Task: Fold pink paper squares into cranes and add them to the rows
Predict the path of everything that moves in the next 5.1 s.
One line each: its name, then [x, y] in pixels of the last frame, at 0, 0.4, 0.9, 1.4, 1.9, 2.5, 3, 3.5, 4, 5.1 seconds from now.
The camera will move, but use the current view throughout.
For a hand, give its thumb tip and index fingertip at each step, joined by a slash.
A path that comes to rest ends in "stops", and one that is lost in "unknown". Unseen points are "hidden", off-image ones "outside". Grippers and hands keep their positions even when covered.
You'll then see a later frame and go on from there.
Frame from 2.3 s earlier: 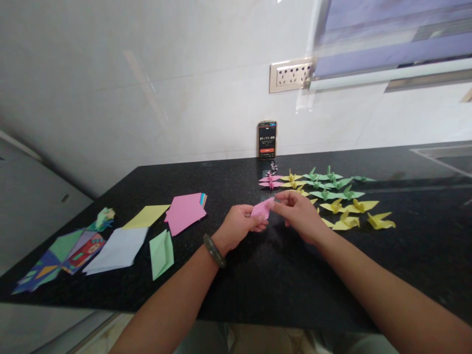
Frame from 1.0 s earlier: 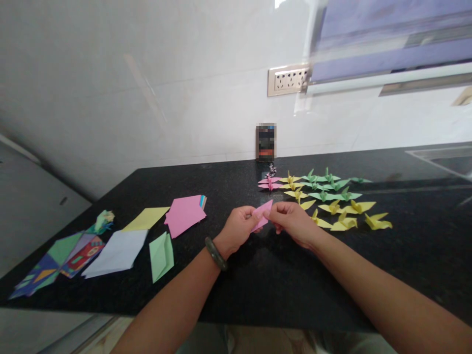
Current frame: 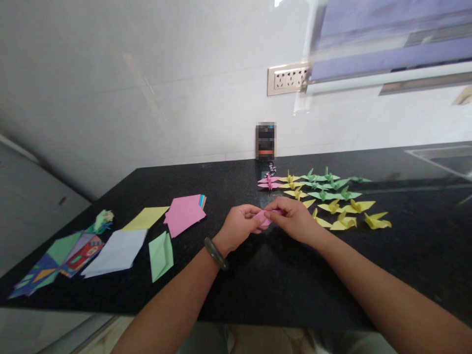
partly folded pink paper crane: [263, 218] [265, 221] [266, 225] [265, 226] [266, 229] [264, 227] [263, 224] [264, 223] [262, 221] [261, 208]
left hand: [269, 216]/[267, 216] [268, 217]/[265, 219] [270, 218]/[268, 223] [269, 222]/[266, 225] [272, 224]/[268, 228] [268, 224]/[266, 226] [267, 217]/[266, 224] [265, 218]/[265, 220] [264, 215]/[264, 219] [262, 209]/[264, 220]
right hand: [268, 213]/[265, 214] [270, 215]/[264, 216] [269, 218]/[266, 221] [270, 221]/[262, 225] [271, 223]/[264, 225] [270, 223]/[264, 227] [270, 222]/[261, 225] [267, 217]/[265, 222] [268, 215]/[266, 221] [267, 213]/[272, 223]

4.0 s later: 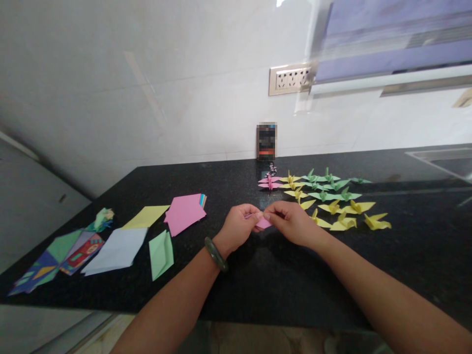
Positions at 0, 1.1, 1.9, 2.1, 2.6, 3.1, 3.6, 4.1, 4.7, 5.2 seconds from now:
partly folded pink paper crane: [263, 221] [261, 208] [260, 209] [260, 209] [259, 207] [263, 210] [264, 210] [261, 212] [263, 218] [258, 212]

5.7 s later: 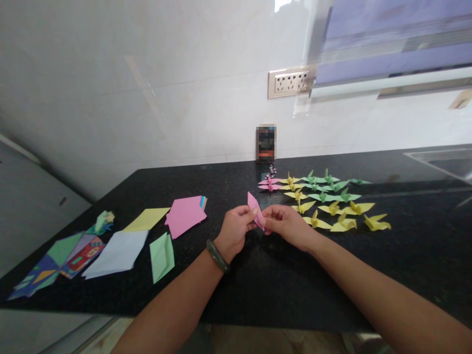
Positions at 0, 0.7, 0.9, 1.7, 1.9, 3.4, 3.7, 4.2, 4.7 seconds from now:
left hand: [262, 209]/[259, 216] [262, 213]/[256, 223] [268, 219]/[266, 224] [271, 217]/[269, 223] [268, 213]/[266, 219] [260, 206]/[259, 215] [260, 206]/[259, 218] [264, 209]/[261, 213] [263, 212]/[263, 215]
right hand: [258, 220]/[261, 222] [266, 211]/[267, 213] [267, 211]/[270, 211] [268, 214]/[265, 217] [267, 218]/[258, 221] [260, 216]/[257, 221] [259, 217]/[259, 225] [264, 212]/[266, 212] [267, 211]/[267, 210]

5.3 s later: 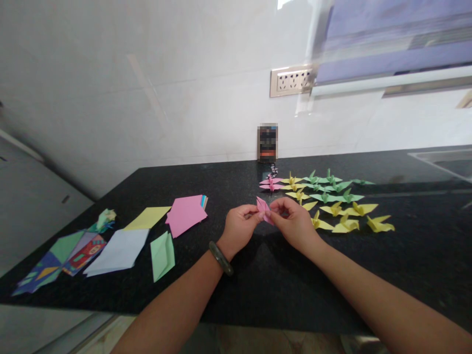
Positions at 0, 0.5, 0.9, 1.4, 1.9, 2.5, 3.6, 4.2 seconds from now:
partly folded pink paper crane: [264, 210] [263, 210] [263, 209] [260, 206] [261, 206] [261, 206] [272, 212] [274, 213]
right hand: [267, 212]/[270, 211] [268, 212]/[269, 214] [269, 213]/[268, 217] [265, 215]/[260, 216] [268, 213]/[262, 216] [268, 213]/[259, 214] [276, 217]/[271, 215] [276, 218]/[271, 216]

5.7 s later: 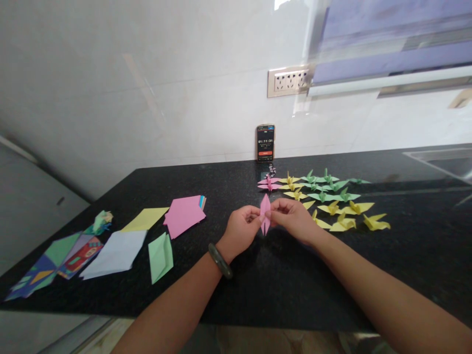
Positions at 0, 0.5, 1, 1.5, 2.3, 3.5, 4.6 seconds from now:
partly folded pink paper crane: [265, 213] [267, 219] [269, 225] [269, 225] [259, 213] stops
left hand: [267, 217]/[265, 218] [275, 225]/[272, 228] [274, 230]/[270, 235] [277, 227]/[273, 236] [262, 213]/[258, 224] [258, 207]/[251, 221] [256, 203]/[258, 215]
right hand: [265, 215]/[269, 216] [266, 220]/[270, 220] [262, 220]/[270, 225] [263, 216]/[268, 220] [261, 215]/[266, 226] [262, 228]/[267, 230] [258, 219]/[265, 234]

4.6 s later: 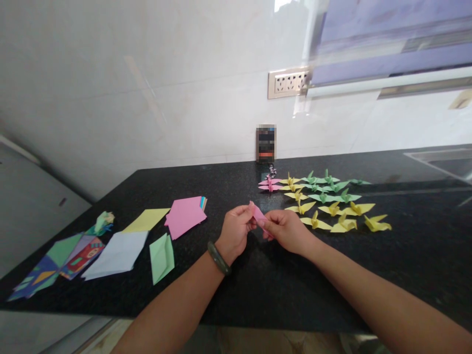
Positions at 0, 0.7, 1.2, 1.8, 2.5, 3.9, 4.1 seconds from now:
left hand: [257, 204]/[259, 215] [257, 203]/[264, 221] [263, 210]/[261, 212] [256, 214]/[265, 208] [263, 213]/[266, 209] [264, 212]/[258, 208] [262, 211]/[255, 206]
right hand: [259, 220]/[266, 235] [272, 210]/[261, 211] [267, 212]/[264, 207] [268, 216]/[260, 210] [270, 215]/[263, 216] [265, 213]/[268, 217] [263, 212]/[263, 214]

